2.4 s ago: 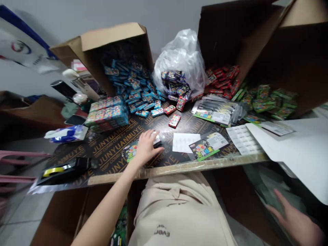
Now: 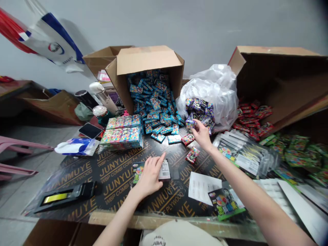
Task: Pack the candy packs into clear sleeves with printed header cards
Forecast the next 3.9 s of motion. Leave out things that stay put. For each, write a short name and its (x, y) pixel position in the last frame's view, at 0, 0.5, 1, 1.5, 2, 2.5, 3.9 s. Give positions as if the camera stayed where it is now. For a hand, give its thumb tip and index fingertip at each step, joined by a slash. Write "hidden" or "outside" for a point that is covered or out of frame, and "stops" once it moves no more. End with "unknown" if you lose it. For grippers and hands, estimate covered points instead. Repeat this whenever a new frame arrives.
purple candy pack: (191, 124) (184, 172) (179, 165) (170, 176) (175, 164) (178, 171) hidden
red candy pack: (193, 155) (193, 155) (193, 155) (193, 155) (193, 155) (193, 155) (184, 160)
left hand: (161, 180)/(166, 155) (183, 169)/(180, 165) (173, 166)/(175, 169) (176, 172)/(177, 170) (166, 175)/(162, 156) (160, 180)/(161, 154) (186, 166)/(185, 165)
right hand: (192, 130)/(192, 121) (185, 166)/(180, 155) (180, 175)/(182, 151) (176, 192)/(175, 159) (178, 175)/(177, 154) (176, 181)/(173, 159) (196, 161)/(194, 153)

